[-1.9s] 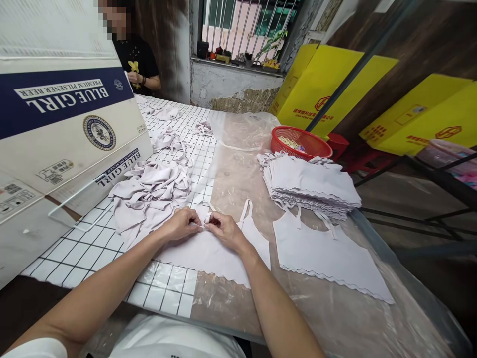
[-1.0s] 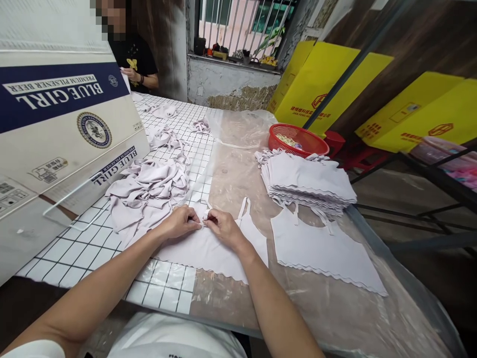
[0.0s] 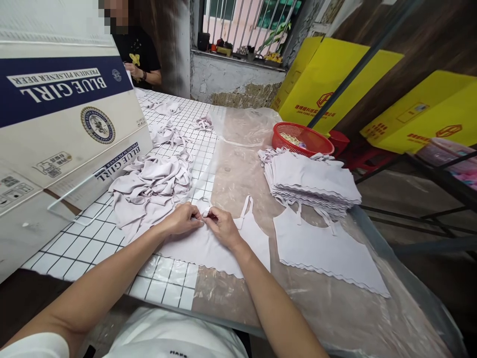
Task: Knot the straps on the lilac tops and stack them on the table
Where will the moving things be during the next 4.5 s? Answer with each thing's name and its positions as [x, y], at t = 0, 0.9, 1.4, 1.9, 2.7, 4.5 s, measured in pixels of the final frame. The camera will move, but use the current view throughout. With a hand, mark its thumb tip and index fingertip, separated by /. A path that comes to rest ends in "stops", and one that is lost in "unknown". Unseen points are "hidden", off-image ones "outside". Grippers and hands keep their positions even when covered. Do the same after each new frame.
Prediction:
lilac scalloped camisole top: [218, 249] [223, 251] [244, 285] [339, 194] [357, 230] [337, 270]
left hand: [202, 222]/[198, 224] [179, 246]/[165, 247] unknown
right hand: [203, 218]/[206, 221] [260, 270]/[270, 280] [371, 276]/[372, 283] [424, 217]/[431, 219] [397, 236]/[411, 250] [380, 296]/[390, 302]

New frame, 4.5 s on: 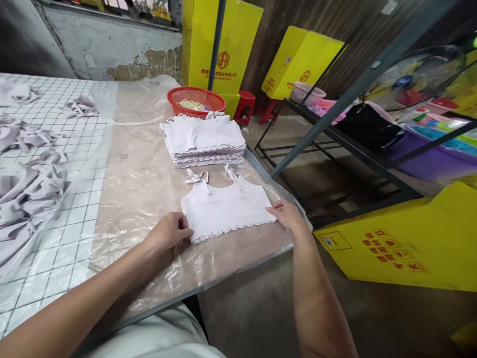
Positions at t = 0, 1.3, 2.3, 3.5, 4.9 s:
lilac scalloped camisole top: [227, 207] [140, 238] stops
lilac scalloped camisole top: hidden [2, 202] [62, 237] [137, 271] [88, 255]
left hand: [193, 232]/[186, 230] [38, 207]/[38, 198] [48, 200]/[38, 210] [26, 247]/[60, 247] outside/[38, 300]
right hand: [268, 208]/[273, 210] [234, 195]/[240, 195] [130, 221]/[137, 221] [171, 195]/[173, 189] [147, 183]/[148, 194]

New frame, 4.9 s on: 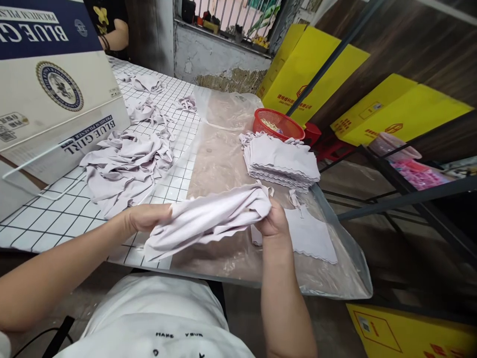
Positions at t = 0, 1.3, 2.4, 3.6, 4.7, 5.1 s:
lilac scalloped camisole top: [210, 219] [205, 216] [221, 211] [195, 232] [198, 228] [196, 224]
left hand: [182, 219]/[181, 234] [170, 225]/[170, 213] [175, 205]/[173, 204] [168, 205]/[170, 202] [172, 220]/[184, 210] [174, 213]/[178, 211]
right hand: [255, 184]/[245, 191] [237, 230]/[237, 217] [265, 206]/[258, 204] [238, 221]/[235, 215] [221, 334]/[222, 301] [173, 235]/[177, 229]

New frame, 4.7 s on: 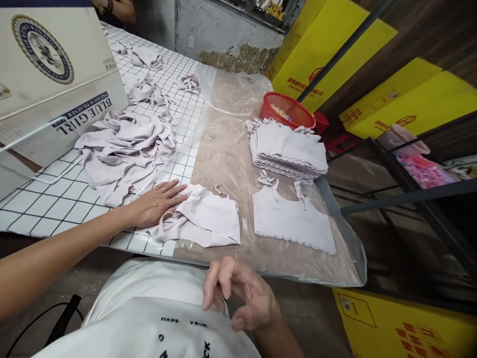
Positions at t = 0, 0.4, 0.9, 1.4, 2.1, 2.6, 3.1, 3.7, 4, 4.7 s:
lilac scalloped camisole top: [201, 217] [200, 213] [193, 210] [191, 208] [201, 212] [202, 210] [197, 218] [190, 227] [190, 228] [204, 218]
left hand: [175, 207]/[187, 198] [178, 201]/[181, 199] [188, 178]/[187, 183] [178, 176]/[179, 179] [196, 201]/[201, 199] [207, 216]/[204, 222] unknown
right hand: [230, 325]/[229, 291] [177, 224]/[180, 217] [186, 201]/[192, 195] [207, 199]/[208, 202] [231, 211]/[229, 215] [238, 205]/[235, 210] [229, 218]/[229, 224] [236, 212]/[236, 215] [235, 211]/[235, 211] [284, 225]/[277, 216]

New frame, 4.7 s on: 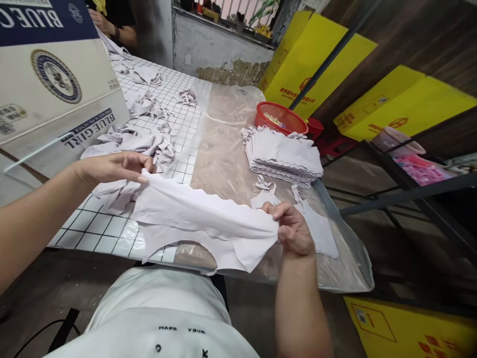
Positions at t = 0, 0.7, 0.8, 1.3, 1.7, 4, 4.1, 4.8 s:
lilac scalloped camisole top: [203, 223] [240, 197] [250, 208] [242, 205] [262, 212] [205, 213] [203, 199] [216, 212]
left hand: [150, 184]/[148, 176] [262, 170]/[262, 158] [261, 205]/[259, 185] [245, 181]/[233, 182] [276, 159]/[252, 163] unknown
right hand: [279, 227]/[273, 219] [265, 193]/[270, 182] [258, 185]/[264, 176] [244, 182]/[249, 170] [217, 157]/[228, 157] [230, 200]/[226, 202] [230, 195]/[227, 198] [226, 195]/[228, 199]

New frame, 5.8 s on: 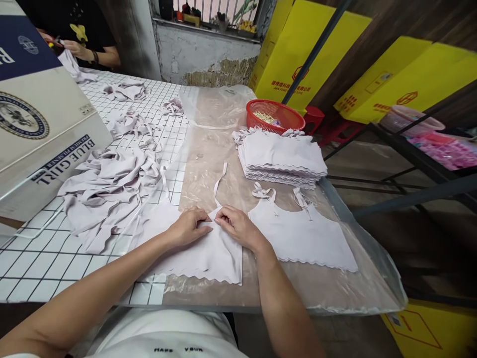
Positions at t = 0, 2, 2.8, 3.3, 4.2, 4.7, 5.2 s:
lilac scalloped camisole top: [198, 251] [146, 109] [128, 121] stops
lilac scalloped camisole top: hidden hidden [129, 173] [116, 159] [193, 232] [190, 220] [189, 230]
left hand: [210, 226]/[210, 226] [160, 125]/[155, 119] [130, 171]/[134, 171] [120, 121]/[125, 124] [185, 202]/[178, 207] [175, 227]/[167, 195] [150, 214]/[169, 237]
right hand: [216, 218]/[217, 223] [208, 190]/[211, 198] [178, 215]/[176, 213] [180, 198]/[180, 197] [199, 201]/[201, 194] [212, 191]/[213, 195] [211, 194]/[214, 199]

